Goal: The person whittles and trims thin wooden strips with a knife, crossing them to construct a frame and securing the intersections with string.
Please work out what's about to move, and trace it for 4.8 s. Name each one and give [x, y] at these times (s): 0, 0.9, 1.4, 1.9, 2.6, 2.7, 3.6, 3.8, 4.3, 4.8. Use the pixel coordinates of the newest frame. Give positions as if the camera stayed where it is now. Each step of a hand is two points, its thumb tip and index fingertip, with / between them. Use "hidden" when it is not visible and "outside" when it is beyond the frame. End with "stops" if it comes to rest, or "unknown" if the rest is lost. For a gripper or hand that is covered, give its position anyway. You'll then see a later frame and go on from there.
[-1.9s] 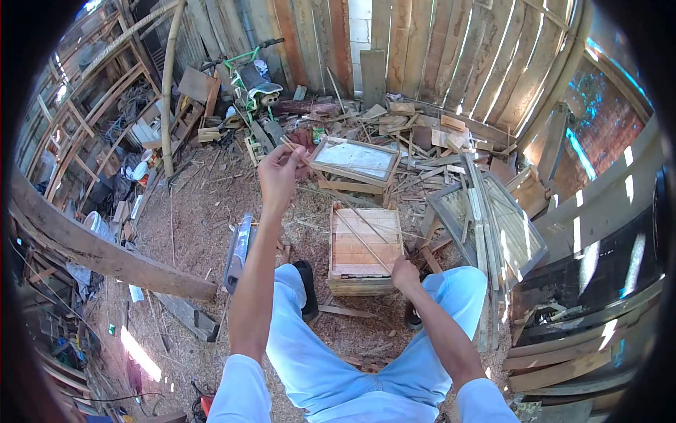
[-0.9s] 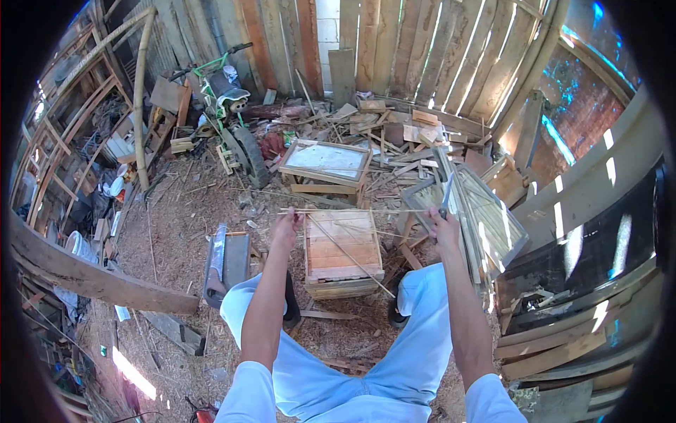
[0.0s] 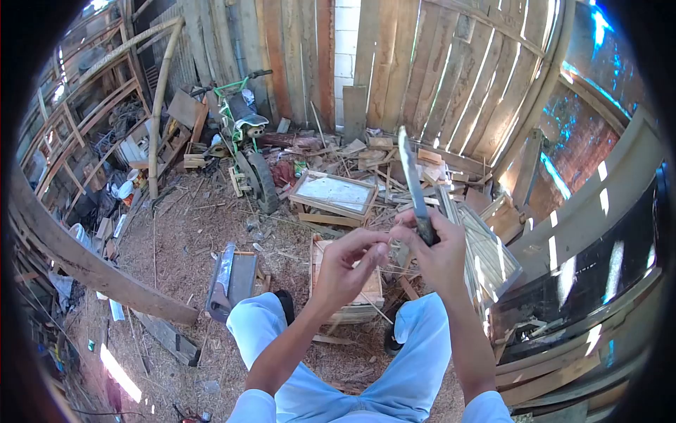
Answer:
knife with dark handle: [416, 190] [348, 238] [340, 239] [342, 240] [344, 239] [346, 239] [338, 238] [341, 240] [345, 252] [341, 270]
thin wooden strip: [387, 241] [344, 250] [339, 251] [342, 253] [345, 254] [346, 254] [342, 252] [346, 252] [345, 235] [344, 242]
left hand: [383, 246]/[389, 236] [340, 260]/[340, 246] [337, 264]/[337, 248] [339, 267]/[340, 249] [342, 270]/[343, 249] [342, 271]/[344, 250] [338, 263]/[340, 252] [339, 262]/[339, 253] [345, 247]/[339, 235] [342, 245]/[340, 238]
right hand: [394, 227]/[404, 214] [356, 260]/[352, 249] [347, 262]/[346, 256] [347, 262]/[349, 256] [345, 263]/[349, 253] [346, 263]/[351, 254] [344, 257]/[352, 250] [345, 264]/[356, 265] [347, 263]/[356, 269] [344, 280]/[351, 283]

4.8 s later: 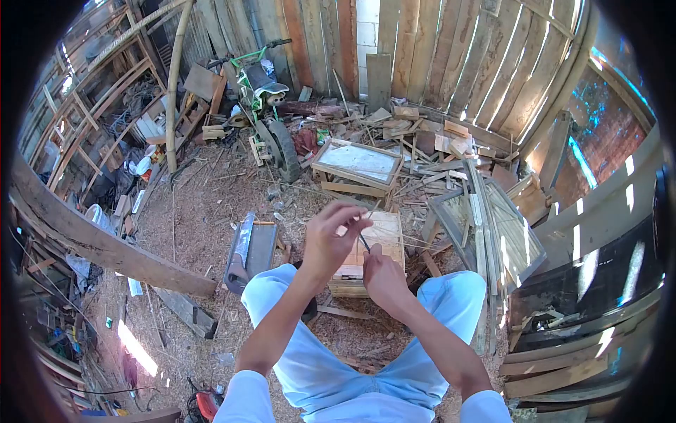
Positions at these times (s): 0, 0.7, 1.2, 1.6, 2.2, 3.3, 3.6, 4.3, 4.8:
knife with dark handle: [364, 243] [359, 259] [381, 253] [404, 207] [371, 225] [401, 205] [412, 204] [379, 236] [382, 233]
thin wooden strip: [370, 214] [348, 220] [336, 207] [374, 205] [382, 211] [378, 212] [387, 208] [403, 215] [397, 219]
left hand: [368, 216]/[365, 208] [354, 218]/[354, 211] [346, 222]/[346, 219] [370, 216]/[378, 213] [368, 223]/[372, 227] [364, 229]/[369, 228] [373, 229]/[378, 226] [379, 239]/[382, 235] [376, 237]/[379, 237]
right hand: [367, 254]/[375, 257] [361, 270]/[367, 274] [384, 250]/[384, 251] [408, 218]/[402, 221] [383, 227]/[383, 233] [412, 211]/[409, 220] [418, 213]/[412, 223] [397, 235]/[393, 242] [397, 234]/[397, 236]

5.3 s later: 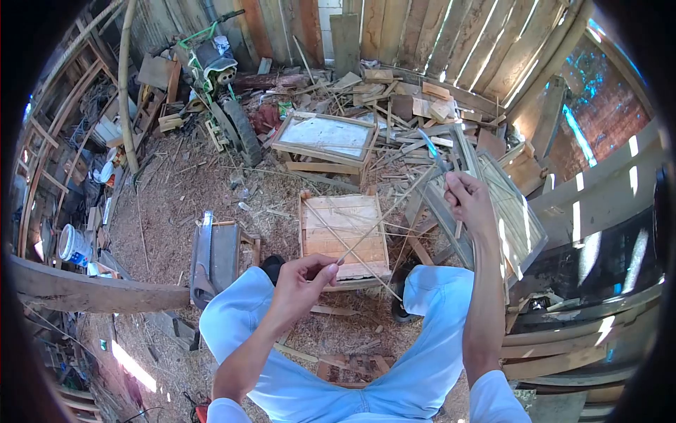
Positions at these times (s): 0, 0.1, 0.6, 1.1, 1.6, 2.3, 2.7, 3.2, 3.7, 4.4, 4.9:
knife with dark handle: [438, 161] [410, 177] [452, 169] [362, 229] [340, 247] [352, 243] [398, 188] [388, 209] [441, 186] [369, 218] [385, 214]
thin wooden strip: [370, 231] [366, 225] [358, 221] [350, 215] [365, 225] [370, 224] [370, 221] [378, 224] [374, 226] [320, 200] [337, 220]
left hand: [338, 265]/[341, 258] [338, 259]/[342, 254] [330, 252]/[334, 248] [332, 242]/[343, 230] [340, 253]/[354, 237] [343, 252]/[353, 250] [341, 255]/[354, 243] [339, 262]/[351, 251] [337, 259]/[348, 247] [327, 205]/[334, 201] [300, 217]/[303, 205]
right hand: [445, 178]/[440, 188] [423, 194]/[419, 202] [443, 175]/[438, 188] [378, 236]/[374, 240] [364, 249]/[365, 255] [371, 247]/[373, 256] [418, 201]/[412, 210] [416, 207]/[413, 221] [438, 183]/[439, 197] [361, 238]/[365, 235] [387, 235]/[391, 229]

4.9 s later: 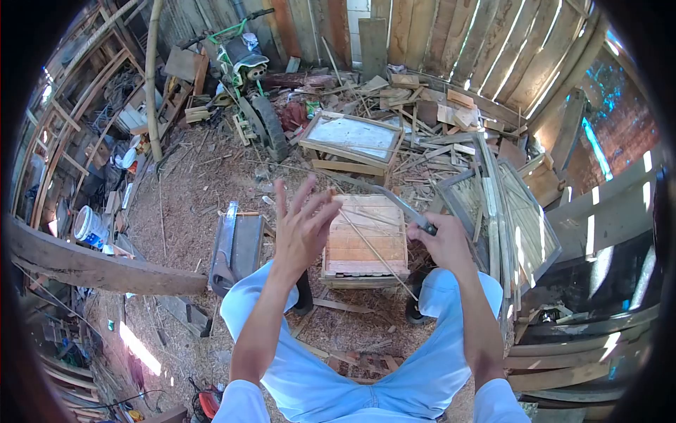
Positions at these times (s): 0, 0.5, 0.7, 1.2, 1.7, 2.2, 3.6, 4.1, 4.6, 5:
knife with dark handle: [410, 211] [384, 225] [380, 231] [451, 179] [375, 228] [463, 172] [373, 230] [390, 222] [449, 182] [475, 216]
thin wooden strip: [364, 215] [383, 215] [392, 222] [382, 221] [387, 218] [376, 226] [393, 222] [392, 223] [380, 230] [411, 226]
left hand: [330, 209]/[335, 197] [367, 230]/[368, 222] [373, 235]/[373, 228] [358, 236]/[358, 231] [368, 234]/[369, 229] [358, 237]/[359, 234] [372, 237]/[375, 238] [375, 237]/[376, 235] [358, 241]/[359, 242] [368, 251]/[373, 254]
right hand: [411, 231]/[414, 227] [402, 229]/[404, 239] [398, 229]/[405, 246] [459, 189]/[456, 211] [395, 230]/[399, 245] [463, 187]/[457, 201] [392, 235]/[399, 253] [407, 225]/[412, 244] [455, 191]/[451, 210] [494, 188]/[475, 192]

